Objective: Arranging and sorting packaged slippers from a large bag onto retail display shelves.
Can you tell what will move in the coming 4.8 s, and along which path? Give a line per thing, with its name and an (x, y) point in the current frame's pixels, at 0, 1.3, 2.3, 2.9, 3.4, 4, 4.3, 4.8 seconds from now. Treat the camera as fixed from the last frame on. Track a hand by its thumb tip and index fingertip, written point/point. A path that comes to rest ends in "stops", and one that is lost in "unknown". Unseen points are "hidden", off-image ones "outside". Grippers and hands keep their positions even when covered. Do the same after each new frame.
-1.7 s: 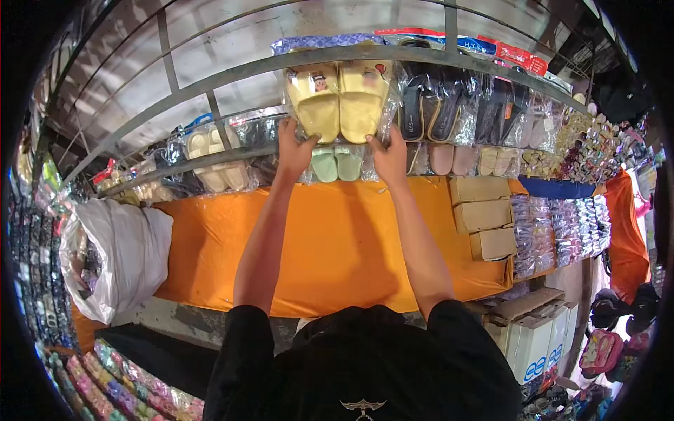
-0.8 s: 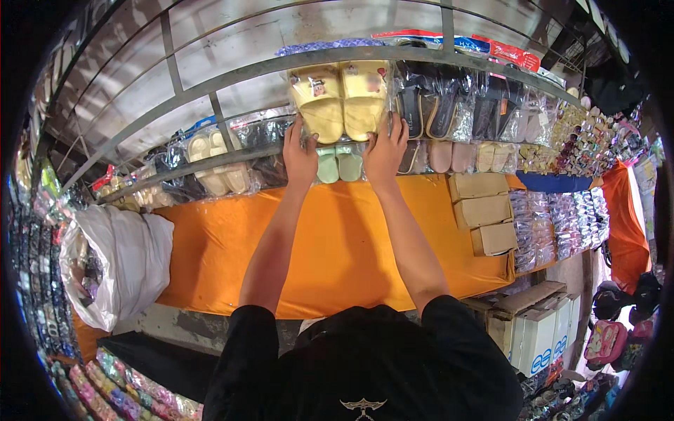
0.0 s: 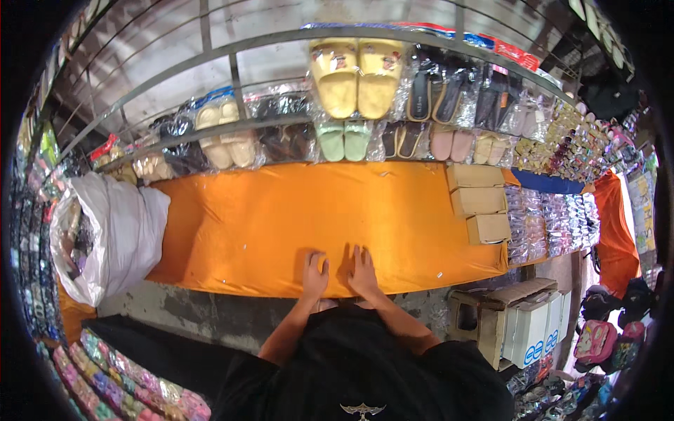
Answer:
packaged pink slippers with gold buckles: hidden (94, 243) (94, 243) (107, 239) (104, 240) (79, 236) (79, 235) (86, 234)
left hand: (326, 262)/(323, 255) (233, 346)/(234, 345) (80, 259)/(79, 255) (112, 251)/(105, 244) (109, 252)/(106, 246) (82, 249)/(79, 247) (75, 252)/(75, 248) (92, 261)/(81, 252)
right hand: (348, 272)/(359, 245) (229, 326)/(227, 315) (84, 245)/(83, 240) (111, 249)/(111, 237) (107, 249)/(108, 238) (87, 247)/(86, 231) (92, 245)/(103, 223) (99, 249)/(106, 232)

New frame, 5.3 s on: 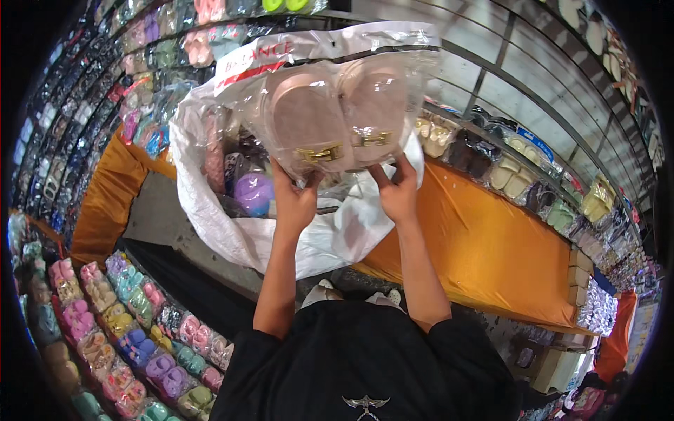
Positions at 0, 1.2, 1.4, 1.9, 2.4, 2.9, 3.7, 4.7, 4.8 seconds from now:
packaged pink slippers with gold buckles: (337, 111) (448, 257) (448, 256) (451, 256) (461, 251) (467, 248) (468, 249) (472, 244) (471, 245)
left hand: (320, 173)/(285, 142) (440, 266)/(432, 257) (435, 273)/(430, 261) (439, 263)/(431, 264) (436, 248)/(432, 252) (444, 244)/(441, 242) (443, 253)/(443, 242) (441, 240)/(443, 224) (444, 242)/(450, 224)
right hand: (368, 164)/(379, 141) (459, 270)/(457, 265) (460, 270)/(458, 264) (461, 273)/(458, 271) (481, 261)/(481, 264) (488, 258)/(485, 256) (487, 267)/(485, 257) (493, 255)/(503, 238) (490, 255)/(497, 239)

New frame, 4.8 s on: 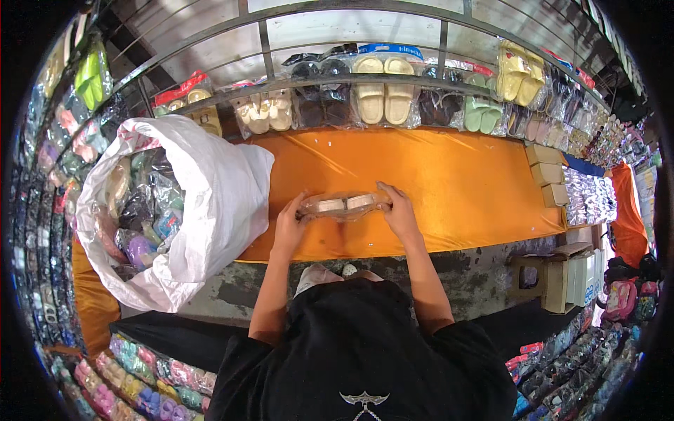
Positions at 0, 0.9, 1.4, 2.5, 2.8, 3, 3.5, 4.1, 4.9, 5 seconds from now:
packaged pink slippers with gold buckles: (345, 205) (350, 211) (351, 217) (348, 222) (347, 222) (351, 224) (373, 221) (446, 153) (466, 62) (465, 62)
left hand: (310, 216)/(306, 196) (313, 234)/(317, 227) (321, 238)/(332, 238) (331, 256)/(329, 252) (329, 259)/(330, 255) (331, 264)/(336, 258) (345, 261)/(351, 258) (419, 203)/(418, 194) (449, 100)/(441, 90) (449, 99)/(440, 89)
right hand: (382, 205)/(381, 184) (390, 226)/(386, 220) (382, 235)/(378, 232) (362, 255)/(367, 245) (363, 257)/(367, 249) (366, 264)/(370, 256) (380, 267)/(384, 259) (455, 202)/(456, 194) (479, 103)/(478, 98) (478, 102)/(478, 98)

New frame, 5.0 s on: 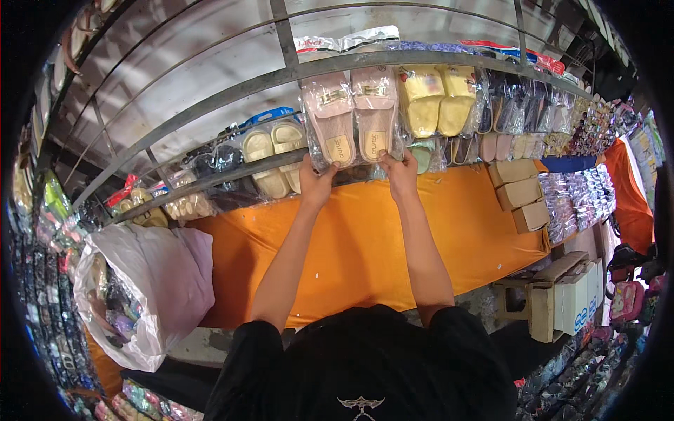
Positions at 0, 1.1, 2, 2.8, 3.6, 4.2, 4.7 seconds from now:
packaged pink slippers with gold buckles: (352, 108) (352, 93) (350, 94) (352, 109) stops
left hand: (338, 165)/(328, 154) (335, 149)/(322, 138) (336, 153)/(318, 126) (328, 214)/(317, 197) (297, 339)/(295, 335) (245, 365)/(248, 364) (162, 362)/(166, 358)
right hand: (383, 153)/(385, 145) (383, 139)/(396, 131) (382, 151)/(389, 122) (366, 200)/(381, 178) (312, 327)/(314, 316) (255, 353)/(257, 345) (170, 355)/(170, 354)

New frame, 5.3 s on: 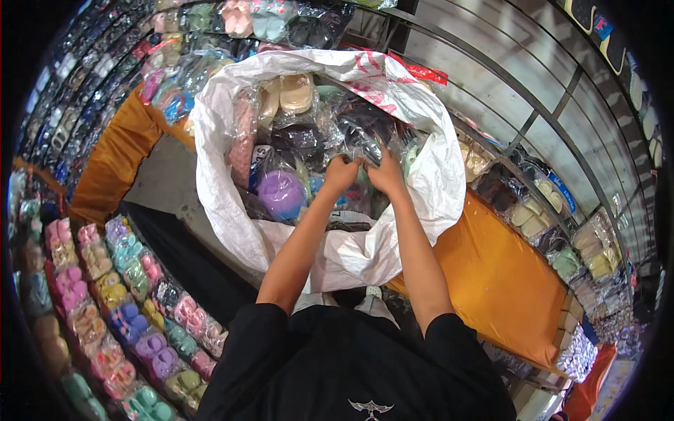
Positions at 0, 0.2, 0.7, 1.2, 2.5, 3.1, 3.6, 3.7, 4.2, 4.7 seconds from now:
packaged black sandals with tan trim: (364, 128) (360, 127) (367, 133) (360, 150) (353, 159) (450, 143) (499, 258) (491, 264) (472, 256) (454, 258)
left hand: (356, 158)/(346, 161) (355, 159)/(348, 163) (358, 152)/(351, 155) (333, 162)/(322, 159) (342, 178)/(334, 168) (410, 209)/(395, 176) (473, 277)/(471, 255) (469, 280)/(466, 260) (455, 266)/(444, 264) (416, 271)/(408, 269)
right hand: (361, 163)/(379, 140) (359, 166)/(380, 139) (361, 163)/(382, 156) (341, 181)/(359, 173) (368, 182)/(372, 176) (438, 216)/(459, 195) (486, 286)/(493, 279) (478, 288)/(483, 282) (465, 273)/(464, 270) (451, 294)/(450, 295)

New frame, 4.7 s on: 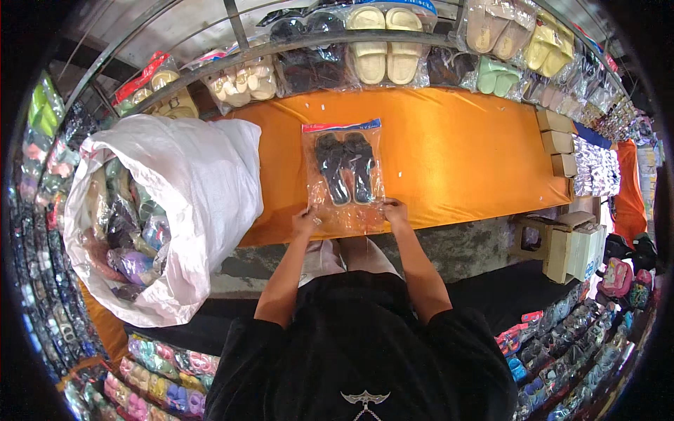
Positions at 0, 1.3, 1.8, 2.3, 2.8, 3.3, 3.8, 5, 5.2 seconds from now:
packaged black sandals with tan trim: (344, 168) (336, 172) (345, 180) (342, 185) (341, 183) (339, 181) (339, 178) (342, 172) (342, 171)
left hand: (317, 206)/(313, 208) (326, 217)/(321, 214) (328, 224)/(329, 220) (313, 199)/(313, 194) (311, 194)/(308, 180) (311, 197)/(304, 183) (307, 193)/(292, 177) (307, 199)/(308, 191) (306, 197)/(297, 187)
right hand: (377, 203)/(378, 204) (379, 204)/(375, 201) (367, 214)/(369, 213) (382, 190)/(381, 190) (381, 187)/(379, 173) (377, 188)/(374, 168) (381, 181)/(387, 167) (389, 184)/(386, 177) (386, 184)/(392, 175)

